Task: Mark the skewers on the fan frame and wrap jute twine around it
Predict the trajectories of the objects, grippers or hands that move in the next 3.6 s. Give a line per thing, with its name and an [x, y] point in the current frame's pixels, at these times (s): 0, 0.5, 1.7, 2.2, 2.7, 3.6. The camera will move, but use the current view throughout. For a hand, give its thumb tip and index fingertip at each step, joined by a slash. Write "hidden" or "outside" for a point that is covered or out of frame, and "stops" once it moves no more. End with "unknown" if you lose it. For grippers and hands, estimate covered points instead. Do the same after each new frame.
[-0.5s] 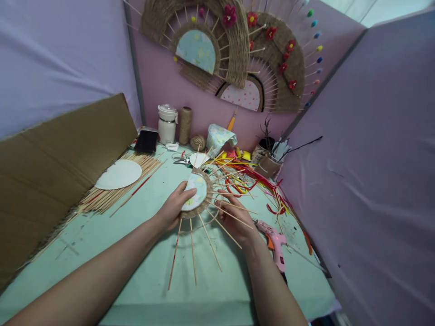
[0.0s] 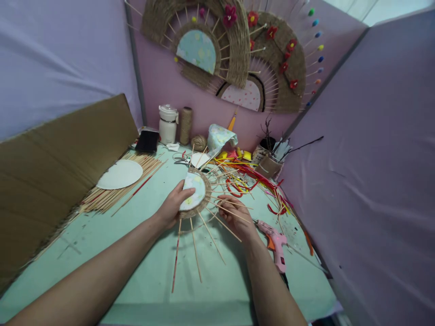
pink hot glue gun: [275, 239] [275, 239] [279, 227] [290, 237] [275, 235] [252, 231]
left hand: [197, 188]/[197, 182] [192, 183]/[190, 175] [193, 183]/[190, 175] [198, 188]/[195, 181] [202, 193]/[198, 185] [203, 195]/[199, 191]
right hand: [220, 202]/[220, 197] [220, 202]/[217, 198] [273, 240]/[279, 241] [273, 248]/[270, 242] unknown

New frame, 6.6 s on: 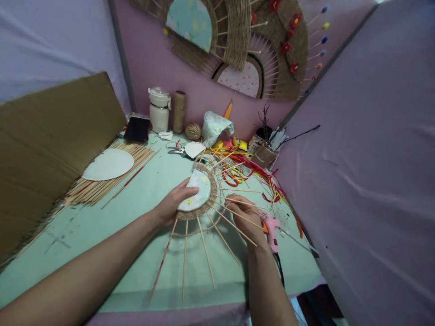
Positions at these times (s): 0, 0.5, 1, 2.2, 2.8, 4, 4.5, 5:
semicircular fan frame with skewers: [200, 193] [200, 192] [199, 190] [187, 177] [189, 177] [188, 182] stops
pink hot glue gun: [271, 225] [271, 225] [271, 225] [269, 222] [296, 215] [229, 200] stops
loose jute twine strand: [222, 196] [223, 198] [222, 196] [208, 175] stops
left hand: [201, 189]/[203, 180] [201, 189]/[203, 181] [199, 187]/[202, 178] [185, 172]/[190, 169] [188, 174]/[193, 173] [184, 175]/[191, 183] stops
right hand: [227, 204]/[227, 205] [225, 203]/[224, 206] [225, 200]/[222, 198] [264, 230]/[272, 246] [277, 222]/[280, 218] [230, 201]/[217, 207] [229, 201]/[216, 206] [229, 201]/[217, 202]

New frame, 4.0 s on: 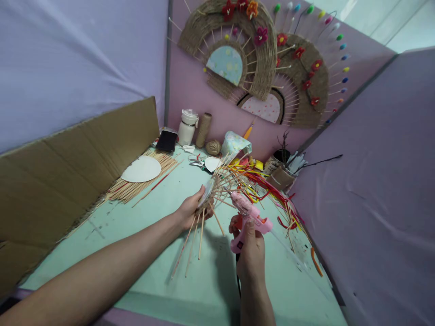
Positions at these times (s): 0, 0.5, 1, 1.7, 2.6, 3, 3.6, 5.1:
pink hot glue gun: [249, 216] [248, 215] [248, 215] [247, 215] [247, 216] [261, 220] [288, 246] [295, 254]
loose jute twine strand: [223, 191] [223, 191] [223, 191] [223, 191] [223, 191] [223, 191] [223, 191] [233, 203]
right hand: [249, 218]/[235, 222] [249, 218]/[234, 221] [249, 217]/[235, 217] [249, 218]/[234, 218] [249, 217]/[234, 222] [262, 219]/[245, 222] [289, 249]/[290, 273] [236, 203]/[235, 211]

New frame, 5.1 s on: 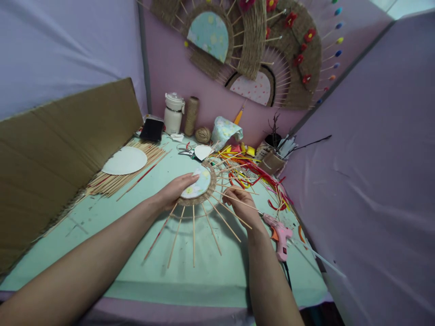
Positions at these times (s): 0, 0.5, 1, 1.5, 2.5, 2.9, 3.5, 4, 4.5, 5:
semicircular fan frame with skewers: [199, 184] [196, 180] [188, 176] [188, 177] [200, 191] [197, 182] [197, 182] [201, 186] stops
loose jute twine strand: [224, 190] [228, 184] [225, 178] [226, 178] [229, 184] [228, 180] [223, 190] [223, 193] stops
left hand: [201, 177]/[204, 176] [198, 174]/[201, 175] [192, 170]/[193, 172] [192, 171]/[193, 173] [204, 183]/[207, 185] [199, 176]/[203, 178] [200, 176]/[203, 178] [203, 179]/[206, 181] stops
right hand: [225, 190]/[224, 197] [229, 189]/[231, 188] [243, 186]/[247, 184] [246, 186]/[250, 182] [231, 186]/[235, 186] [239, 184]/[241, 183] [224, 192]/[225, 193] [225, 192]/[228, 197] stops

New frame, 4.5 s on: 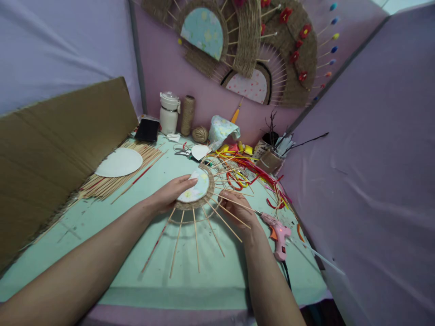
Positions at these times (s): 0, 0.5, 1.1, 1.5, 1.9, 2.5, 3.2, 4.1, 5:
semicircular fan frame with skewers: [197, 187] [198, 188] [192, 182] [193, 183] [189, 182] [189, 184] [188, 183] [182, 176] [185, 181]
pink hot glue gun: [279, 231] [279, 231] [279, 231] [279, 231] [279, 231] [279, 231] [279, 231] [279, 231] [283, 223]
loose jute twine strand: [220, 195] [221, 195] [220, 188] [219, 189] [216, 185] [215, 183] [214, 183] [217, 177] [217, 177]
left hand: [200, 180]/[203, 181] [201, 182]/[203, 182] [194, 174]/[198, 174] [196, 176]/[198, 177] [193, 176]/[196, 176] [194, 178]/[198, 177] [193, 177]/[196, 177] [184, 171]/[188, 169] [189, 178]/[190, 171]
right hand: [220, 193]/[224, 198] [222, 193]/[227, 199] [224, 191]/[223, 188] [227, 193]/[222, 188] [232, 193]/[221, 191] [226, 202]/[220, 191] [226, 199]/[222, 190] [241, 189]/[234, 192] [275, 234]/[280, 237]

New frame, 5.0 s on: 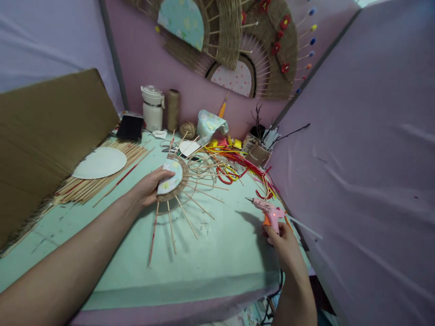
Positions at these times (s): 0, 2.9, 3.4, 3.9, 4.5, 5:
semicircular fan frame with skewers: [173, 178] [187, 190] [181, 183] [181, 183] [188, 196] [188, 197]
pink hot glue gun: [270, 212] hidden [274, 212] [256, 214] stops
loose jute twine strand: [201, 172] [201, 172] [201, 172] [201, 172] [201, 172] [209, 183]
left hand: [176, 175]/[177, 168] [189, 188]/[196, 181] [182, 178]/[189, 175] [182, 178]/[190, 176] [189, 191]/[199, 190] [190, 193]/[199, 192]

